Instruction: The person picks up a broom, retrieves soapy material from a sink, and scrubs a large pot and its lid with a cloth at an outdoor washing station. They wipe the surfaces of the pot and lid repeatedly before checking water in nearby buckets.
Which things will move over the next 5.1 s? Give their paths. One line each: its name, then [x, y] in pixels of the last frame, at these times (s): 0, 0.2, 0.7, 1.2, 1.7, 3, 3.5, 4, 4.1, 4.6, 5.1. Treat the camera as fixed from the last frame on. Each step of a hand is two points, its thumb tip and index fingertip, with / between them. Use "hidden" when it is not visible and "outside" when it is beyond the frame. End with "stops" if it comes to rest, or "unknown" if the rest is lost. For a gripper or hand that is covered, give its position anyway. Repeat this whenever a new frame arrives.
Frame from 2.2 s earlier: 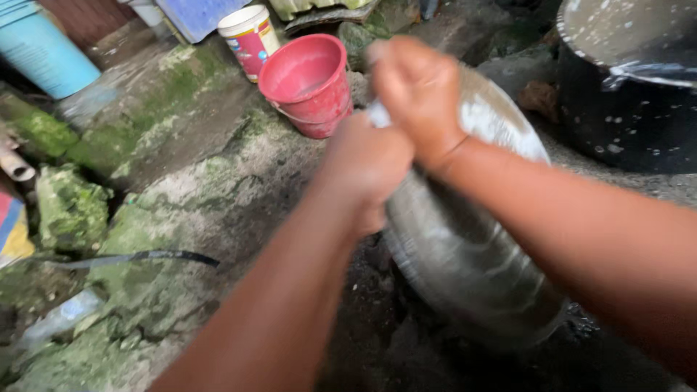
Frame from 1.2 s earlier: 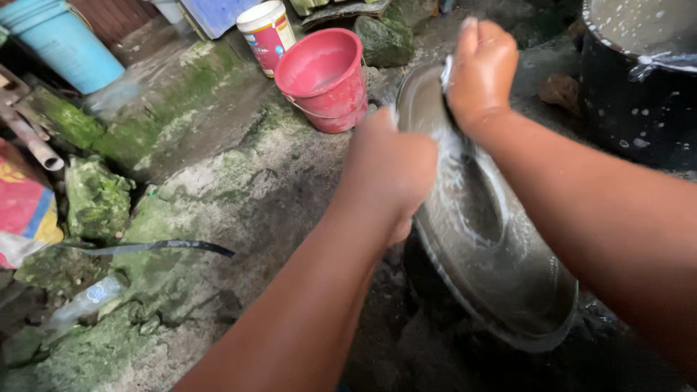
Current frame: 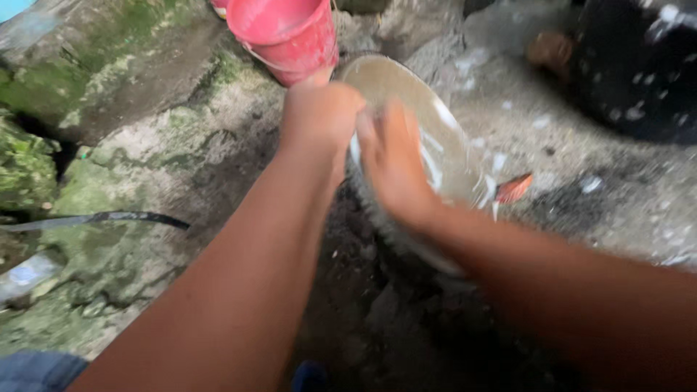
round metal pot lid: [425, 163] [414, 181] [417, 172] [418, 174] [416, 172] [424, 162] [418, 163] [420, 162] [424, 160] [424, 180] [437, 181]
soapy white cloth: [358, 147] [405, 141] [419, 162] [400, 190] [409, 210] [410, 121] [419, 205] [429, 172] [393, 174] [385, 97] [388, 43]
left hand: [359, 103]/[357, 75] [358, 100]/[352, 77] [372, 92]/[363, 80] [373, 90]/[365, 67] [375, 92]/[374, 72] [364, 85]/[370, 54] [359, 104]/[355, 51] [363, 99]/[364, 62] [376, 83]/[362, 49] [364, 50]/[375, 68] [382, 46]/[393, 67]
right hand: [377, 139]/[383, 123] [407, 124]/[423, 94] [417, 142]/[431, 115] [402, 160]/[415, 127] [412, 181]/[423, 149] [415, 150]/[406, 141] [428, 214]/[422, 211] [426, 177]/[432, 185] [399, 169]/[405, 180] [389, 64]/[391, 74] [416, 21]/[410, 42]

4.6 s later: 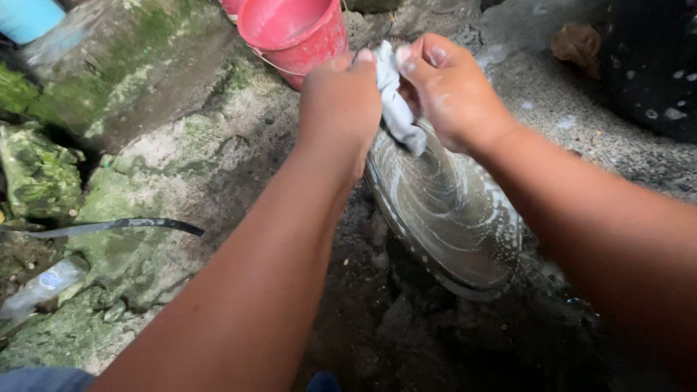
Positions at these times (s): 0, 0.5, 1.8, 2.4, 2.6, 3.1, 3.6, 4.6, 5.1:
round metal pot lid: [438, 187] [452, 189] [457, 193] [446, 178] [422, 158] [426, 158] [426, 180] [417, 196] [403, 173]
soapy white cloth: [394, 100] [396, 42] [399, 18] [421, 68] [379, 39] [385, 23] [384, 26] [368, 57] [444, 197]
left hand: [369, 53]/[382, 70] [388, 47]/[401, 69] [400, 32]/[415, 45] [386, 96]/[377, 57] [389, 94]/[383, 73] [400, 97]/[400, 54] [403, 97]/[413, 60] [382, 104]/[386, 80] [353, 114]/[354, 70]
right hand: [397, 65]/[400, 75] [426, 17]/[420, 39] [432, 8]/[430, 38] outside/[435, 24] outside/[402, 13] outside outside [404, 8]/[396, 16] [444, 160]/[465, 137]

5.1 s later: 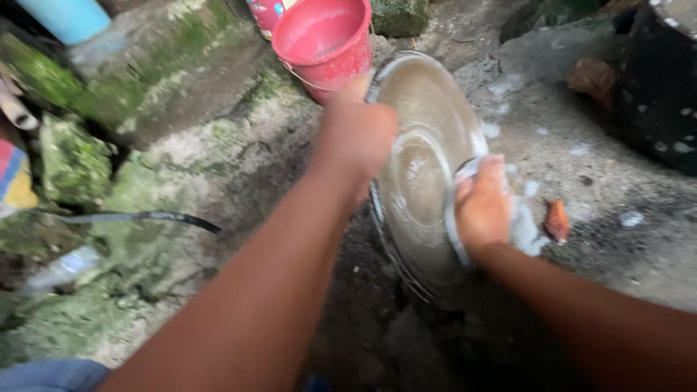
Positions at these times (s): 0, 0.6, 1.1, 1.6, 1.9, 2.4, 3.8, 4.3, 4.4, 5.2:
round metal pot lid: [425, 176] [433, 177] [440, 171] [449, 170] [448, 164] [451, 158] [432, 162] [442, 169] [447, 177] [491, 195]
soapy white cloth: [457, 207] [429, 216] [447, 205] [437, 66] [435, 65] [454, 58] [463, 187] [424, 118] [411, 49] [466, 82]
left hand: [384, 118]/[387, 79] [402, 82]/[406, 74] [405, 55]/[413, 73] [429, 72]/[441, 53] [420, 87]/[432, 51] [427, 90]/[436, 69] [386, 122]/[398, 81] [412, 96]/[422, 59] [416, 95]/[431, 71] [438, 95]/[458, 61]
right hand: [459, 172]/[481, 151] [424, 160]/[444, 138] [451, 154]/[456, 143] outside [469, 2]/[442, 36] [482, 7]/[471, 13] [469, 155]/[496, 146] [433, 72]/[447, 55] [426, 60]/[417, 46] outside/[482, 17]

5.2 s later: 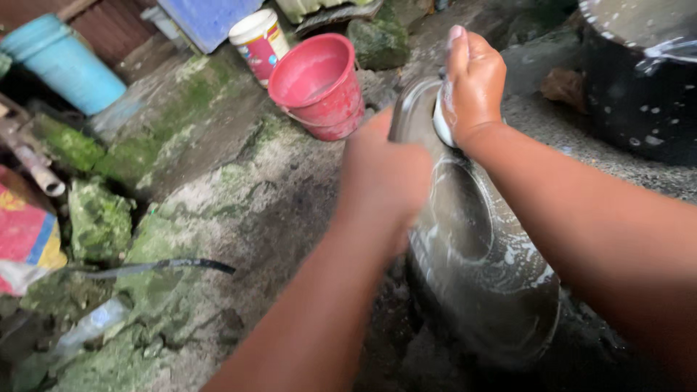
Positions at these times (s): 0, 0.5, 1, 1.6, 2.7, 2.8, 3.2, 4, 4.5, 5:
round metal pot lid: [470, 216] [468, 220] [483, 175] [462, 121] outside outside outside outside stops
soapy white cloth: [442, 114] [413, 121] [414, 51] [522, 46] outside outside outside [548, 54] [511, 82] [532, 90]
left hand: [410, 134]/[424, 104] [417, 136]/[430, 120] [426, 90]/[432, 76] [423, 19]/outside outside/[663, 10] outside/[667, 20] outside [528, 12]/[546, 39] [486, 50]/[508, 61] [521, 72]/[534, 71]
right hand: [452, 23]/[447, 60] [424, 36]/[433, 61] outside outside outside outside outside outside [631, 17]/[656, 5] outside

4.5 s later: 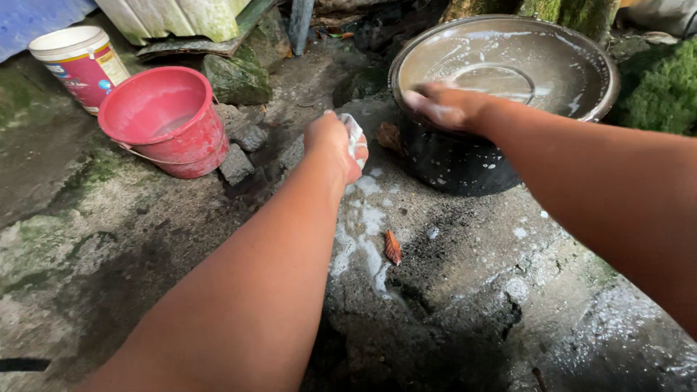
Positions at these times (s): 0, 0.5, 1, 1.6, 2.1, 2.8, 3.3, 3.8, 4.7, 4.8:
soapy white cloth: [352, 136] [368, 141] [360, 126] [351, 141] [364, 153] [354, 155] [353, 152] outside hidden hidden
left hand: [330, 108]/[347, 120] [359, 126]/[368, 126] [344, 104]/[357, 115] [330, 111]/[348, 125] [349, 136]/[363, 135] [333, 142]/[346, 138] [327, 132]/[341, 133] outside outside outside
right hand: [421, 97]/[434, 89] [427, 52]/[411, 63] [520, 57]/[496, 54] [502, 57]/[490, 71] [406, 50]/[388, 66] [415, 55]/[406, 56] [428, 20]/[415, 19] outside unknown

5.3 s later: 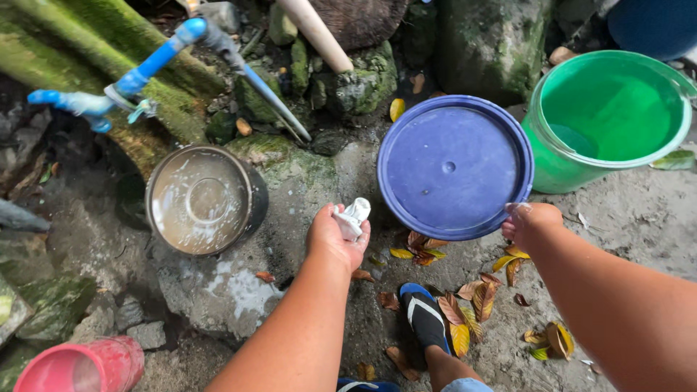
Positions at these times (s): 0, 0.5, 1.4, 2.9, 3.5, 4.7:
soapy white cloth: [351, 218] [350, 208] [275, 209] outside outside outside
blue plastic bucket lid: [454, 167] [456, 167] [447, 82] outside outside hidden
left hand: [329, 206]/[342, 205] [329, 196]/[341, 196] [253, 202]/[261, 201] outside outside outside
right hand: [510, 208]/[513, 205] [502, 207]/[509, 219] [521, 88]/[535, 98] outside outside outside

